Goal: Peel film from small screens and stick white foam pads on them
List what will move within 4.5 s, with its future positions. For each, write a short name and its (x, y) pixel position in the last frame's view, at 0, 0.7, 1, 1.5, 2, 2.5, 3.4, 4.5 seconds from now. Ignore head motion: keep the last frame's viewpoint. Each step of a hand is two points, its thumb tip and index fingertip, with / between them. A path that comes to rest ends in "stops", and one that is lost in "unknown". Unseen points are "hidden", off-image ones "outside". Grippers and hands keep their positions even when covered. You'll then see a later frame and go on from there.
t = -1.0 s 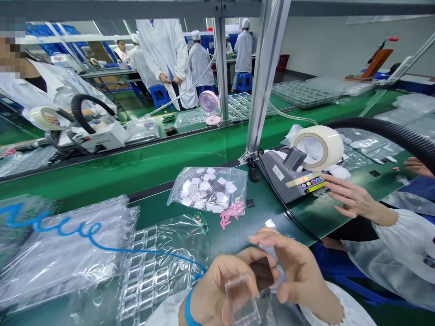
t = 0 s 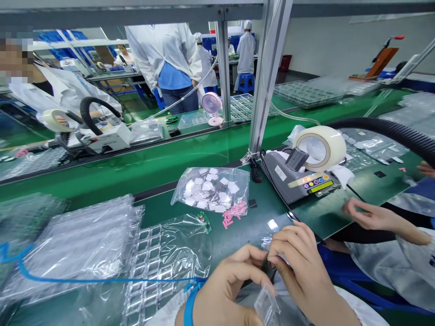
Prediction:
clear plastic screen frame: (267, 306) (247, 283) (261, 287) (242, 279) (254, 282) (256, 287) (257, 276) hidden
small dark screen: (267, 265) (250, 251) (262, 257) (270, 239) (260, 280) (260, 286) (258, 276) hidden
left hand: outside/(282, 300) (245, 303)/(256, 273) (261, 312)/(269, 278) (237, 292)/(253, 263) (249, 298)/(260, 265) (252, 308)/(262, 268) (256, 295)/(266, 263) unknown
right hand: (278, 253)/(273, 264) (277, 241)/(278, 250) (265, 269)/(257, 246) (276, 247)/(274, 232) (270, 295)/(266, 266) (269, 304)/(263, 273) (265, 290)/(254, 260) (231, 222)/(229, 226)

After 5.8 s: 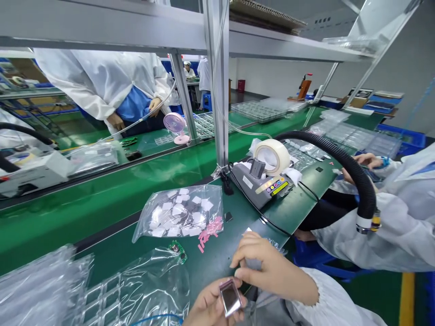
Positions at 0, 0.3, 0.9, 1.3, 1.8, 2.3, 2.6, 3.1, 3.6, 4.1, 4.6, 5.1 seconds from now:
clear plastic screen frame: hidden (227, 296) (214, 298) (203, 296) (212, 275) (215, 290) (218, 286) (215, 273) (223, 279) (227, 278) (228, 280) (234, 284)
small dark screen: hidden (227, 297) (214, 299) (203, 296) (212, 276) (215, 291) (218, 287) (215, 274) (223, 280) (227, 279) (228, 281) (234, 285)
white foam pad: hidden hidden hidden hidden (225, 251) (227, 269) (224, 272) (227, 261) (238, 263) (241, 263) (250, 232) (246, 251)
pink connector strip: hidden (223, 284) (210, 286) (200, 283) (207, 266) (210, 278) (212, 275) (211, 263) (219, 266) (223, 266) (226, 269) (234, 271)
right hand: (233, 271)/(234, 272) (258, 231)/(258, 239) (226, 219)/(226, 216) (207, 212)/(208, 206) (227, 246)/(232, 249) (233, 258)/(228, 251) (233, 267)/(218, 255) (250, 263)/(247, 265) (251, 251)/(240, 248) (246, 256)/(231, 259) (252, 228)/(244, 225) (253, 254)/(247, 247)

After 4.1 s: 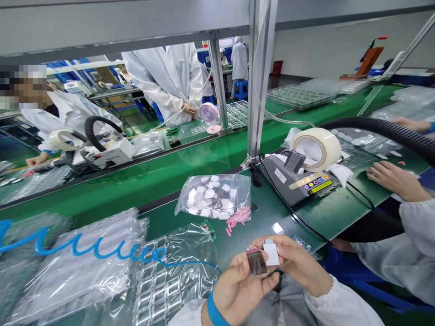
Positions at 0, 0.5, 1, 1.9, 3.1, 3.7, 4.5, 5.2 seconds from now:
clear plastic screen frame: (256, 263) (257, 265) (262, 270) (254, 273) (264, 286) (288, 295) (280, 261) (270, 256)
small dark screen: (256, 264) (257, 266) (262, 271) hidden hidden hidden hidden (270, 255)
white foam pad: (271, 254) (280, 225) (278, 243) (256, 274) (265, 288) (288, 297) hidden hidden
pink connector strip: (253, 251) (255, 255) (263, 259) hidden hidden hidden (282, 254) (270, 244)
left hand: (249, 263)/(263, 256) (250, 261)/(271, 262) (250, 259)/(277, 272) (248, 269)/(266, 270) (262, 285)/(282, 297) (278, 284)/(293, 282) (279, 262)/(273, 269) (266, 252)/(271, 258)
right hand: (276, 247)/(259, 246) (283, 222)/(274, 217) (287, 248)/(280, 240) (264, 297)/(259, 287) (284, 296)/(270, 285) (318, 314)/(286, 285) (321, 195)/(313, 198) (308, 250)/(312, 264)

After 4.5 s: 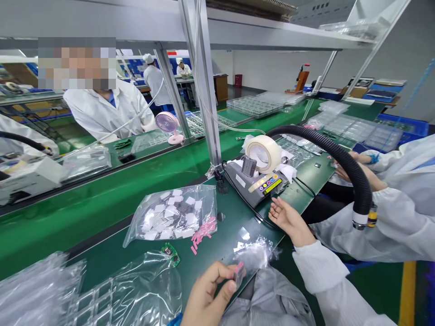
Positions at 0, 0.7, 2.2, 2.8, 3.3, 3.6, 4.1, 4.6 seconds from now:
clear plastic screen frame: (237, 275) (223, 275) (114, 306) (121, 296) (134, 297) (143, 297) hidden hidden
small dark screen: hidden (223, 274) (114, 306) (121, 296) hidden hidden hidden hidden
white foam pad: hidden hidden hidden hidden (131, 299) (142, 297) hidden hidden
pink connector strip: (239, 267) (223, 261) (112, 295) (120, 284) (141, 286) (156, 290) hidden hidden
green circuit board: (171, 254) (171, 254) (168, 260) (187, 287) (195, 296) (199, 293) (155, 321) outside
left hand: (235, 278)/(232, 286) (217, 273)/(225, 277) (105, 309)/(108, 317) (114, 296)/(117, 300) (138, 299)/(134, 293) (147, 304)/(143, 281) (197, 321)/(191, 288) outside/(194, 316)
right hand: (277, 196)/(271, 200) (253, 259)/(260, 272) (180, 267)/(179, 257) (203, 286)/(190, 287) (211, 292)/(201, 281) (215, 286)/(208, 284) (196, 319)/(183, 312) (201, 324)/outside

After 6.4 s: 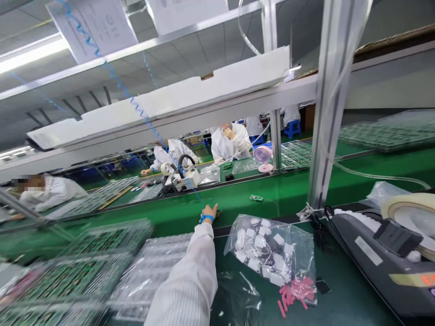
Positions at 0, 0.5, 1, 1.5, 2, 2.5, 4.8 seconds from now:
green circuit board: (217, 213) (202, 234) (202, 234) (202, 234) (202, 234) (202, 234) hidden
left hand: (216, 205)/(212, 204) (207, 229)/(208, 225) outside (212, 324)/outside outside outside unknown

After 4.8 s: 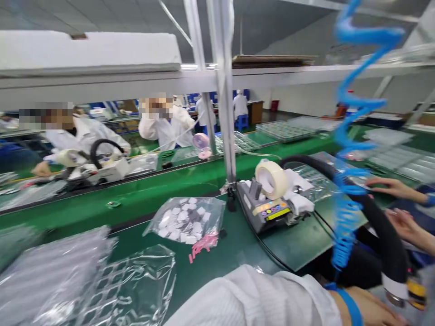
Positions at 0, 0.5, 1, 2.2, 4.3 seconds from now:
clear plastic screen frame: hidden hidden (276, 297) (155, 315) (127, 318)
small dark screen: hidden hidden hidden (178, 280) (179, 300)
left hand: (413, 297)/(428, 313) (408, 324)/(396, 310) (284, 307)/(291, 294) outside/(172, 310) (107, 325)/(151, 313)

